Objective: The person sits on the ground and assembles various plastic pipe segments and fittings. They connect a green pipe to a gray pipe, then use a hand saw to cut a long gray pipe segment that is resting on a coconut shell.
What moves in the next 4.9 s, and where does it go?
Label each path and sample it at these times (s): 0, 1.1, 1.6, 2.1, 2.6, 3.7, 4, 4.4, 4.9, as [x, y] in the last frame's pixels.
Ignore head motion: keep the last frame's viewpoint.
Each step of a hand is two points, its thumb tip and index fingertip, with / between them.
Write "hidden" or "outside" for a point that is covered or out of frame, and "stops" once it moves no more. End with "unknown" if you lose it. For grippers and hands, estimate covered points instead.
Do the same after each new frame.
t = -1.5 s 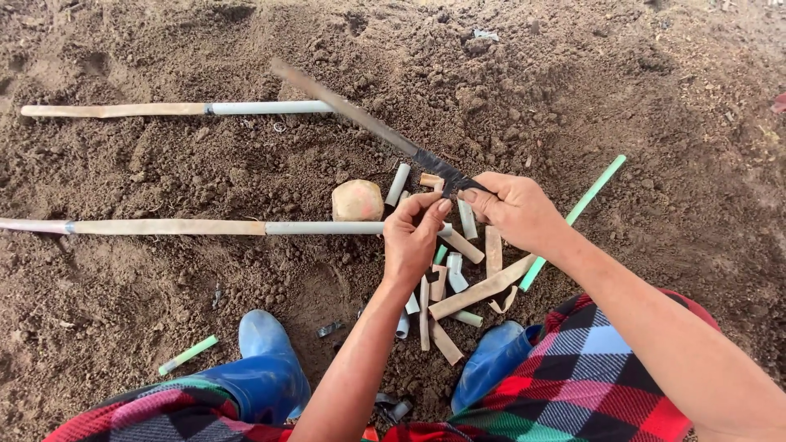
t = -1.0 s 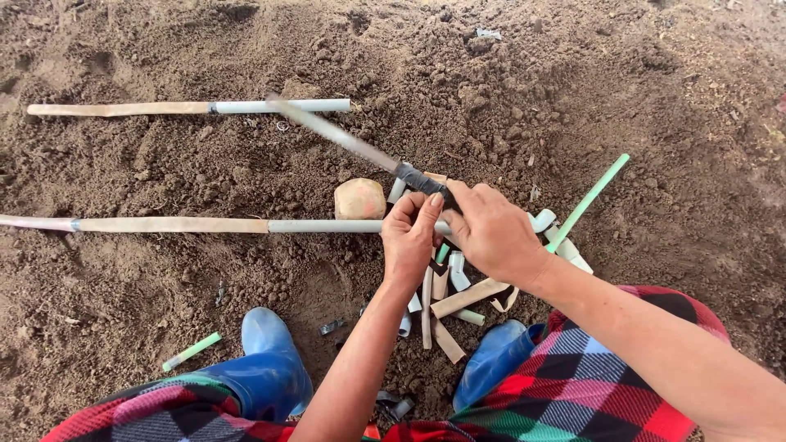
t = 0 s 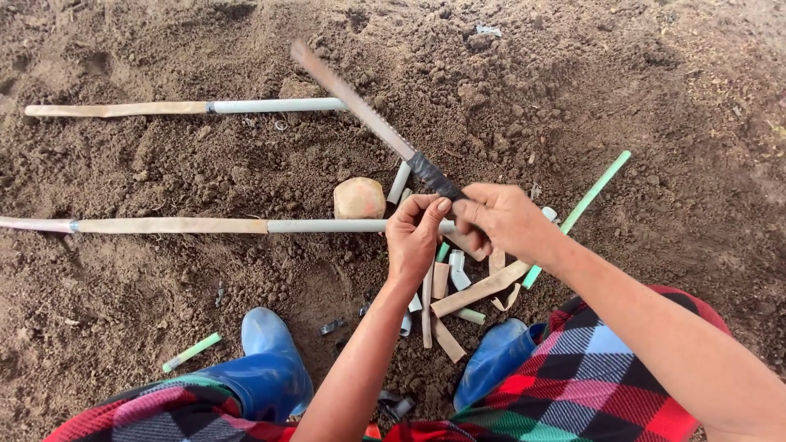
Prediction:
hand saw blade with black wrapped handle: [393, 139] [386, 148] [398, 181] [381, 153] [368, 184] [367, 183] [380, 169] [388, 159] [379, 167]
right hand: [452, 202]/[459, 226] [473, 200]/[467, 192] [467, 198]/[454, 182] [456, 216]/[446, 192] [462, 202]/[442, 188] [453, 209]/[439, 188] [452, 214]/[440, 192] [456, 222]/[458, 200] [457, 218]/[456, 207]

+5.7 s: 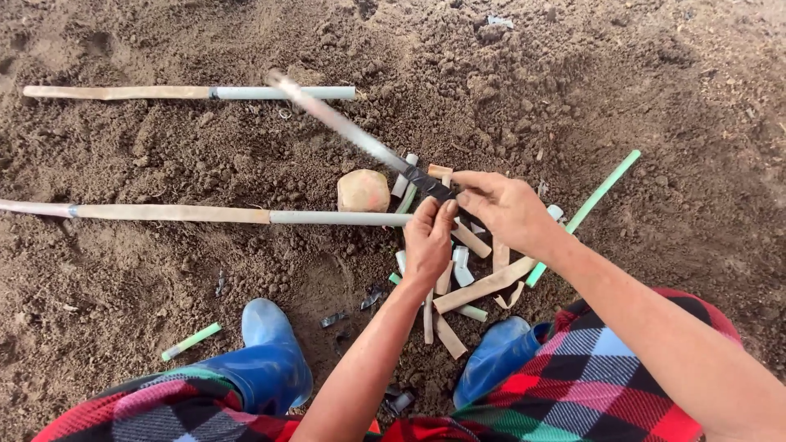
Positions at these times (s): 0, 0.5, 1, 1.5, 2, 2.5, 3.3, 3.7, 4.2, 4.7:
hand saw blade with black wrapped handle: [378, 150] [457, 142] [511, 121] [553, 153] [526, 173] [475, 223] [480, 221] [438, 201] [427, 221] [425, 229]
long gray pipe joined to tan hose: [269, 217] [269, 217] [269, 217] [269, 217] [269, 217] [194, 254] [213, 247] [222, 246] [230, 228] [221, 235]
left hand: [451, 201]/[457, 213] [467, 215]/[466, 217] [459, 200]/[446, 191] [414, 212]/[414, 189] [419, 208]/[410, 183] [223, 274]/[223, 263] [235, 242]/[243, 239] [248, 248]/[254, 230] [313, 236]/[319, 217] [337, 241]/[347, 221]
right hand: [464, 202]/[456, 181] [490, 174]/[490, 177] [499, 159]/[499, 174] [524, 206]/[523, 232] [503, 244]/[504, 251] [458, 262]/[463, 275] [466, 257]/[477, 250] [416, 242]/[438, 241] [419, 253]/[424, 248] [416, 269]/[423, 267]

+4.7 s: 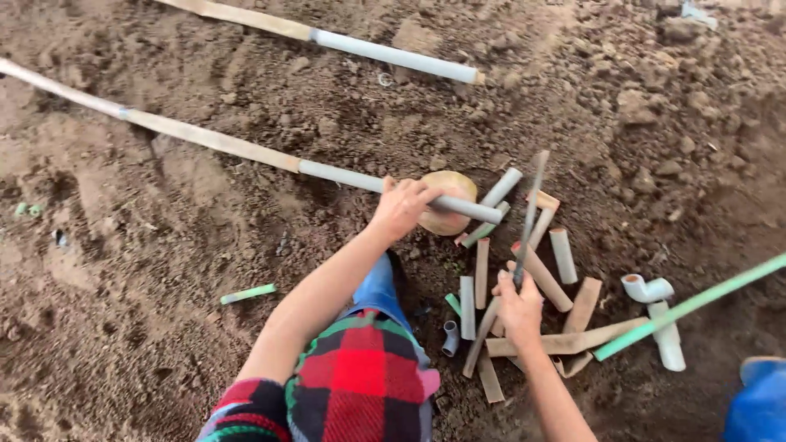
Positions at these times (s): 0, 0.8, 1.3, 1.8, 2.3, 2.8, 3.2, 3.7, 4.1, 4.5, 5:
hand saw blade with black wrapped handle: [529, 227] [486, 261] [374, 224] [349, 229] [350, 232] [348, 230] [350, 231] [349, 230] [346, 234] [348, 234] [356, 205]
long gray pipe joined to tan hose: [300, 166] [295, 153] [295, 153] [295, 153] [295, 153] [298, 141] [304, 124] stops
round tan coconut shell: [446, 203] [446, 203] [446, 203] [446, 203] [446, 203] [446, 203] [446, 203] [446, 203] [436, 185] [434, 190] [413, 194]
long green pipe: [700, 300] [700, 300] [700, 300] [698, 244] [668, 246] stops
short gray pipe piece: [500, 189] [500, 189] [500, 189] [500, 189] [500, 189] [500, 189] [504, 172] [640, 241] [623, 240] stops
curved green hose piece: [486, 226] [486, 226] [486, 226] [486, 226] [486, 226] [486, 226] [472, 215] [576, 270] [578, 247] stops
stubby orange hose piece: [545, 201] [545, 201] [545, 201] [545, 201] [545, 201] [545, 201] [536, 183] [663, 275] [635, 249] stops
long thin brown hose piece: [497, 304] [497, 304] [508, 279] [640, 308] [620, 314] stops
flat brown hose piece: [582, 306] [582, 306] [582, 306] [658, 331] [646, 307] stops
brown tube with red end: [545, 280] [545, 280] [532, 251] hidden hidden hidden hidden hidden hidden hidden hidden
short gray pipe stub: [562, 255] [562, 255] [566, 235] hidden hidden hidden hidden hidden hidden hidden hidden
narrow brown hose piece with red end: [481, 273] [481, 273] [481, 273] [481, 273] [487, 258] [608, 251] [608, 251] hidden hidden hidden hidden
short bright green pipe piece: [517, 274] [517, 274] [517, 274] [517, 274] [531, 253] [544, 231] [560, 204] stops
white elbow fitting: [646, 290] [646, 290] [646, 290] [634, 259] [629, 258] hidden hidden hidden hidden hidden hidden
left hand: [422, 209]/[440, 190] [462, 269]/[467, 242] [407, 240]/[416, 237] [386, 239]/[392, 237] [384, 238]/[389, 237] [382, 236]/[386, 235] [382, 235]/[386, 235] [380, 235]/[384, 234] [377, 238]/[381, 238] [378, 238]/[383, 239] [382, 214]/[377, 202]
right hand: [503, 273]/[509, 267] [481, 266]/[491, 244] [513, 253]/[553, 224] [615, 282]/[657, 253] [492, 282]/[482, 249] [501, 202]/[493, 181] [486, 207]/[485, 198] [593, 282]/[588, 255] [447, 195]/[463, 181] [424, 184]/[458, 168] [420, 178]/[445, 183]

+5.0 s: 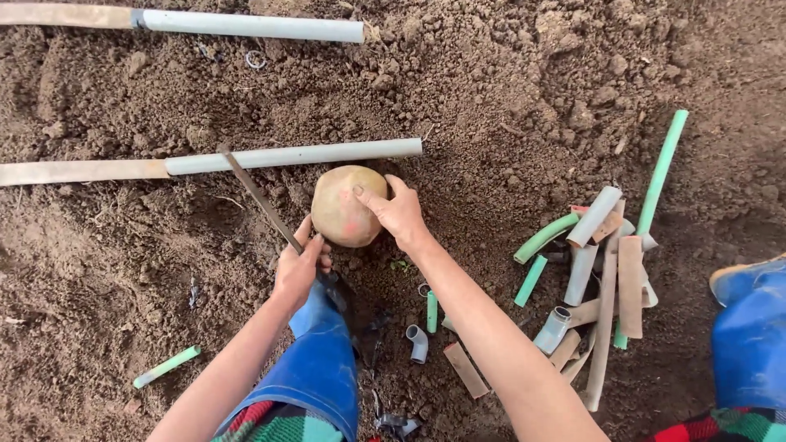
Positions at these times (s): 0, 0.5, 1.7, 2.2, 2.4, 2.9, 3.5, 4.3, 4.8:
hand saw blade with black wrapped handle: [285, 233] [421, 213] [341, 219] [478, 228] [491, 227] [563, 250] [468, 206] [492, 179] [493, 144]
long gray pipe joined to tan hose: [167, 167] [167, 167] [167, 167] [182, 142] [175, 150] [162, 209] [119, 249] [150, 210] [194, 164]
round tan coconut shell: [349, 205] [477, 201] [441, 180] stops
left hand: [319, 237]/[311, 220] [431, 248]/[440, 221] [374, 219]/[385, 211] [381, 131]/[379, 116] [378, 146]/[371, 127] [422, 211]/[425, 203] [187, 219]/[180, 209] [140, 193]/[155, 191] [170, 157]/[182, 159]
right hand: [350, 187]/[385, 175] [511, 193]/[523, 180] [369, 270]/[366, 266] [469, 283]/[461, 291] [480, 284]/[470, 287] [519, 308]/[516, 306] [450, 244]/[432, 238] [459, 227]/[450, 219] [461, 174]/[458, 177]

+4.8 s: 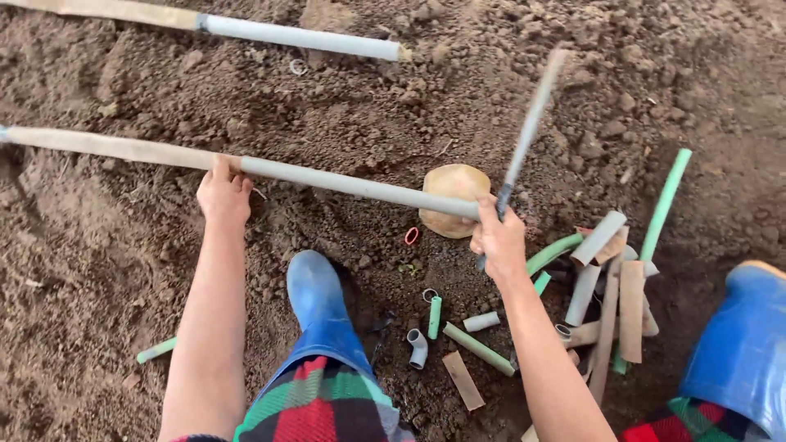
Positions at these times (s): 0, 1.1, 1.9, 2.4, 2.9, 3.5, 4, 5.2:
hand saw blade with black wrapped handle: [515, 168] hidden [519, 307] [487, 268] [484, 277] [478, 244] [479, 235] [483, 224]
long gray pipe joined to tan hose: [241, 163] [262, 299] [252, 169] [252, 171] [251, 171] [253, 169] [250, 168] [244, 171]
left hand: [217, 158]/[227, 161] [282, 326]/[284, 282] [467, 203]/[461, 188] [473, 210]/[467, 192] [476, 208]/[468, 192] [476, 208]/[467, 192] stops
right hand: [482, 193]/[479, 197] [581, 354]/[578, 325] [519, 357]/[514, 334] [488, 322]/[489, 301] [486, 323]/[486, 303] [479, 296]/[477, 280] [482, 286]/[479, 269] [486, 270]/[482, 253]

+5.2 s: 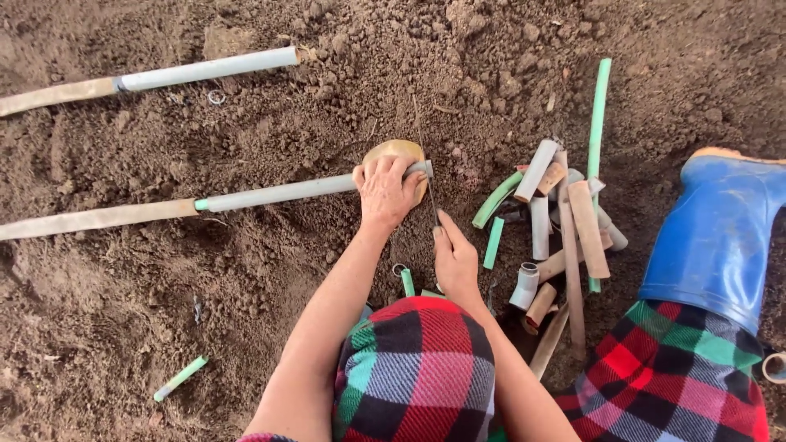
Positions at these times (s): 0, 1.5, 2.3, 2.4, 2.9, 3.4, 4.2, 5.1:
hand saw blade with black wrapped handle: [430, 187] [429, 211] [425, 187] [428, 209] [431, 213] [431, 216] [425, 189] [425, 187]
right hand: [442, 229]/[440, 214] [442, 262]/[442, 242] [437, 231]/[436, 212] [438, 252]/[439, 233] [440, 264]/[441, 244] [444, 266]/[443, 247] [435, 231]/[435, 212] [437, 229]/[436, 210]

